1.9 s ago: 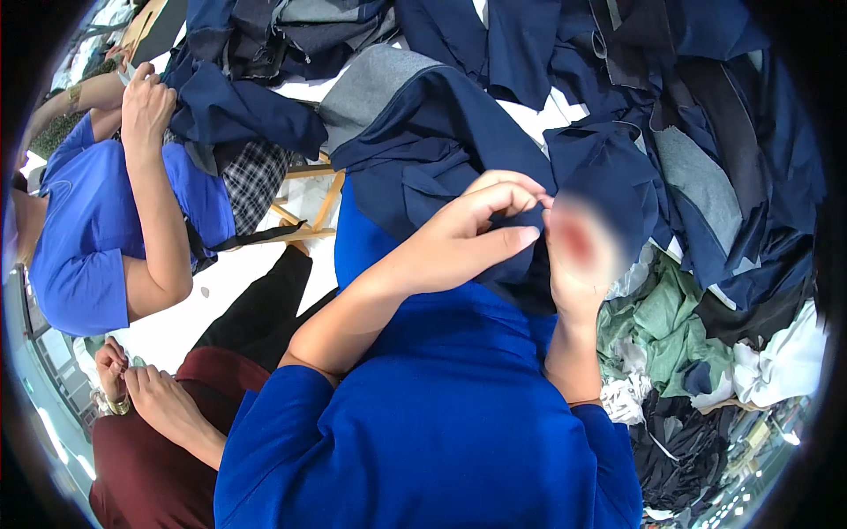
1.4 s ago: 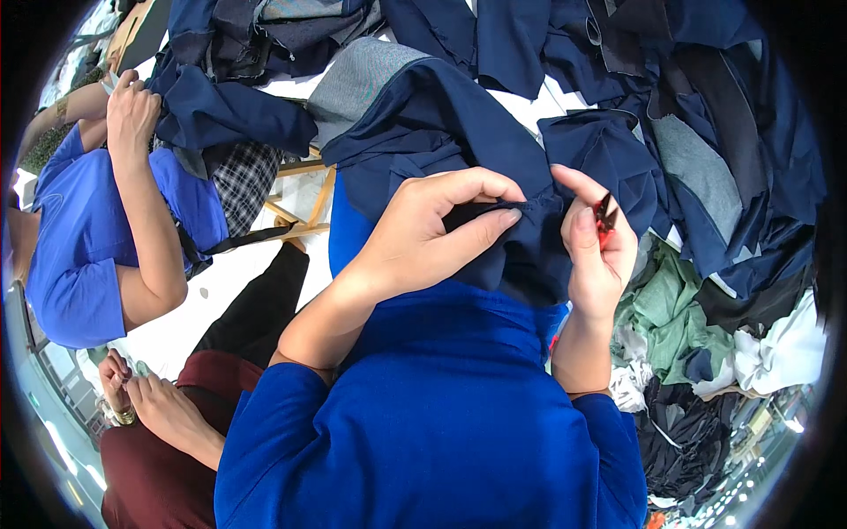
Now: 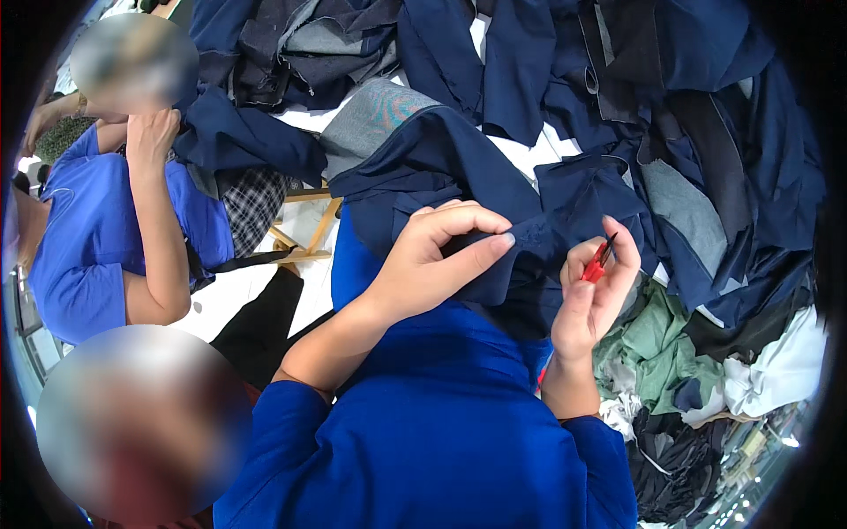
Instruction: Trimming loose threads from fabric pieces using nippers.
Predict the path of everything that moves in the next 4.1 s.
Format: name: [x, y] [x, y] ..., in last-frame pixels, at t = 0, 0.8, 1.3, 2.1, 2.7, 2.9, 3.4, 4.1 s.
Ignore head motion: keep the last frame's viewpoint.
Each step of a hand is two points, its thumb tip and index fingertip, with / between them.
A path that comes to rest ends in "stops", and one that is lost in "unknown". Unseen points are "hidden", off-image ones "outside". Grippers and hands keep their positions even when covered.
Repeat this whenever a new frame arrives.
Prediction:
red thread nippers: [597, 263] [542, 277] [543, 279] [680, 278] [651, 261] [636, 269] [545, 253] [565, 289]
navy garment piece with grey lining: [457, 172] [466, 176] [457, 185] [461, 196] [462, 193] [462, 189] [444, 209] [398, 240]
left hand: [505, 245]/[508, 239] [502, 252]/[509, 238] [503, 256]/[512, 242] [496, 260]/[506, 256] [496, 260]/[501, 254] [495, 254]/[498, 249] [330, 198]/[333, 195] [507, 249]/[512, 191]
right hand: [573, 272]/[603, 220] [519, 279]/[538, 248] [517, 275]/[541, 242] [660, 255]/[653, 250] [631, 242]/[622, 232] [623, 245]/[602, 237] [517, 272]/[555, 237] [510, 287]/[545, 285]

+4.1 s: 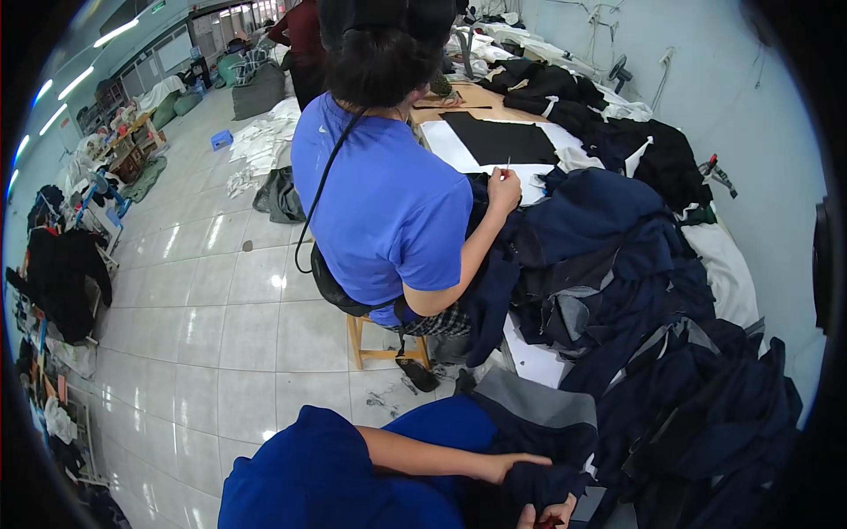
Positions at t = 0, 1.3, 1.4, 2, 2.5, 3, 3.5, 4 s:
red thread nippers: [549, 522] hidden [729, 495] [577, 470] [574, 473] [588, 507] [571, 527] outside
navy garment piece with grey lining: [543, 443] [778, 399] [767, 405] stops
navy garment piece with grey lining: [596, 212] [596, 212] [596, 212] [596, 212] [614, 220] [592, 409] [530, 484] [543, 471]
left hand: [525, 490]/[552, 466] [505, 379]/[514, 383] [511, 382]/[520, 388] [567, 384]/[576, 381] [613, 247]/[605, 227] outside/[497, 525] [531, 446]/[523, 449] [545, 446]/[549, 435]

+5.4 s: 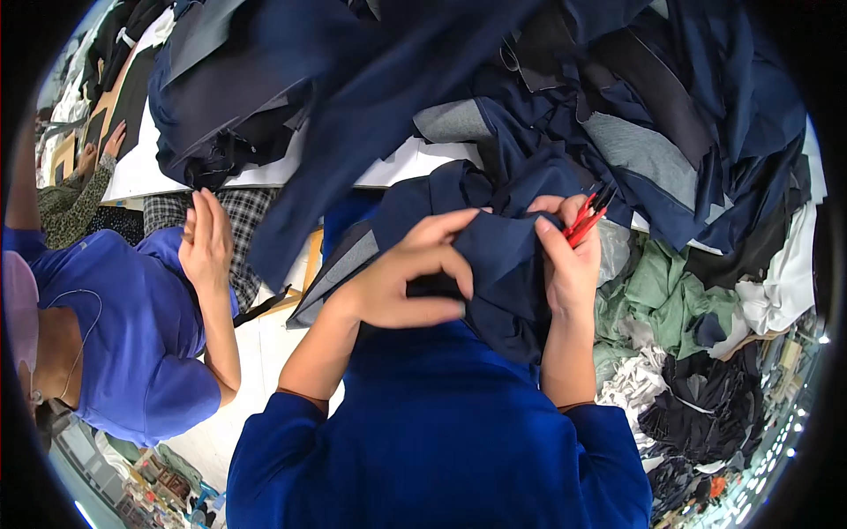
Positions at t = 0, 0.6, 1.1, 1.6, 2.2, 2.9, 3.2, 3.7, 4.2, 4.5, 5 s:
red thread nippers: [586, 220] [637, 230] [634, 231] [642, 241] [575, 247] [505, 259] [503, 250] [494, 243] [492, 247] [507, 244] [537, 232]
navy garment piece with grey lining: [483, 245] [506, 216] [494, 214] [497, 210] [458, 203] [437, 185] [430, 185] [428, 187] [430, 191] [429, 191] [417, 204]
left hand: [454, 309]/[464, 287] [485, 276]/[468, 267] [508, 295]/[501, 278] [491, 256]/[461, 254] [475, 261]/[476, 244] [449, 227]/[449, 212] [450, 229]/[448, 216] [444, 230]/[447, 218] [445, 240]/[448, 228] [448, 242]/[450, 228] [455, 263]/[462, 249]
right hand: [538, 225]/[565, 221] [591, 235]/[613, 234] [598, 223]/[617, 228] [632, 220]/[635, 229] [522, 243]/[529, 234] [481, 267]/[491, 237] [479, 255]/[489, 226] [476, 250]/[484, 225] [472, 255]/[481, 228] [487, 252]/[500, 216] [497, 241]/[496, 235]

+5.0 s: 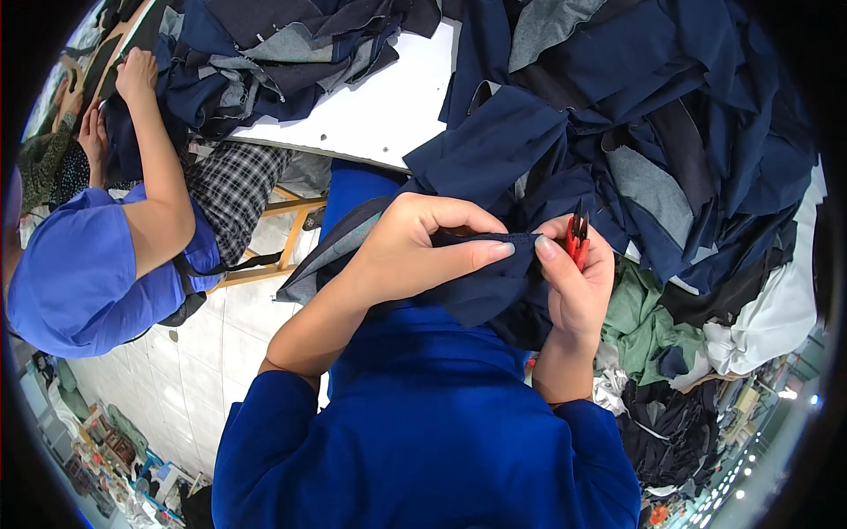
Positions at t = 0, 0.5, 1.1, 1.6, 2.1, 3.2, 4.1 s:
red thread nippers: [577, 241] [567, 240] [562, 239] [539, 262] [539, 259] [534, 255] [550, 220]
navy garment piece with grey lining: [490, 192] [489, 192] [488, 191] [485, 188] [485, 184] [485, 187] [486, 175]
left hand: [500, 256]/[504, 244] [494, 249]/[501, 233] [491, 247]/[500, 229] [487, 241]/[495, 222] [486, 233]/[497, 217] [485, 233]/[494, 218] [493, 262]/[510, 247]
right hand: [540, 243]/[539, 237] [521, 247]/[529, 227] [516, 243]/[526, 221] [517, 264]/[537, 220] [515, 257]/[533, 220] [510, 251]/[530, 218] [519, 214]/[517, 211]

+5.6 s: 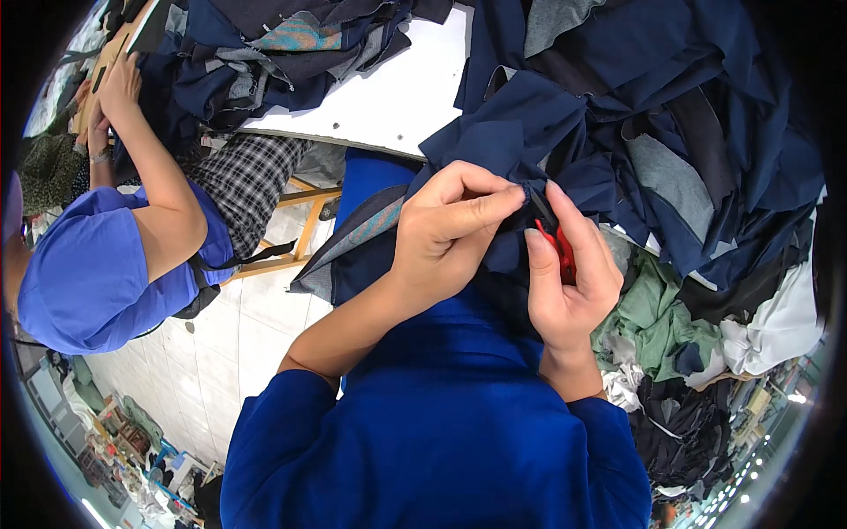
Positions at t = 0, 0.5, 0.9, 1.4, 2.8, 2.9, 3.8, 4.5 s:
red thread nippers: [556, 238] [559, 241] [556, 235] [592, 220] [546, 250] [546, 250] [543, 227] [542, 249]
navy garment piece with grey lining: [510, 159] [510, 160] [510, 162] [518, 181] [510, 180] stops
left hand: [496, 211]/[524, 196] [492, 208]/[522, 192] [493, 209]/[524, 196] [488, 219]/[508, 212] [475, 212]/[497, 214] [475, 212]/[497, 215] [480, 217]/[503, 218] [472, 212]/[495, 212]
right hand: [534, 229]/[553, 186] [535, 238]/[558, 191] [531, 232]/[554, 188] [592, 219]/[583, 179] [520, 255]/[533, 207] [520, 254]/[533, 207] [527, 243]/[540, 200] [515, 251]/[530, 209]

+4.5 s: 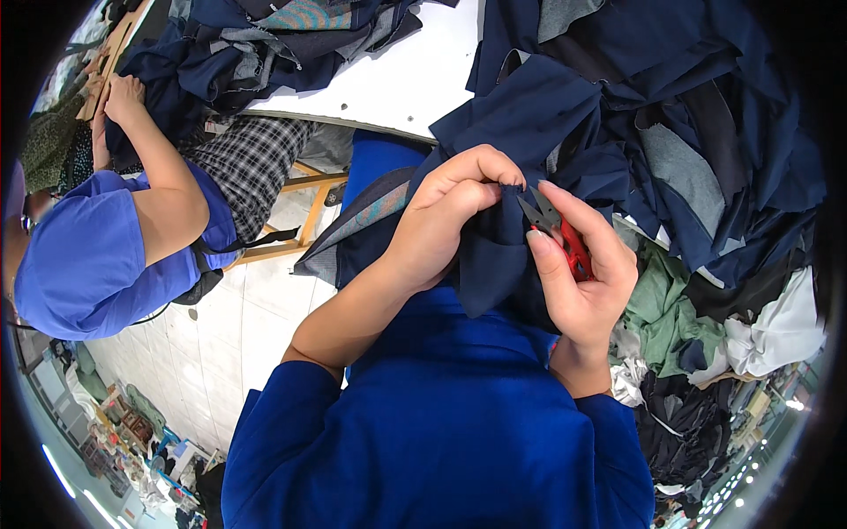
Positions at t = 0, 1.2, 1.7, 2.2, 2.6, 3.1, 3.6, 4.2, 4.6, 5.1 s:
red thread nippers: [560, 234] hidden [580, 217] [562, 242] [557, 233] [563, 212] [553, 238] [560, 237] [555, 233] [564, 234]
left hand: [488, 194]/[512, 195] [490, 198]/[514, 199] [504, 219]/[525, 221] [491, 207]/[515, 205] [493, 206]/[520, 207] [486, 208]/[509, 209] [481, 203]/[509, 206] [488, 198]/[513, 197] [485, 200]/[510, 198] [490, 200]/[517, 204]

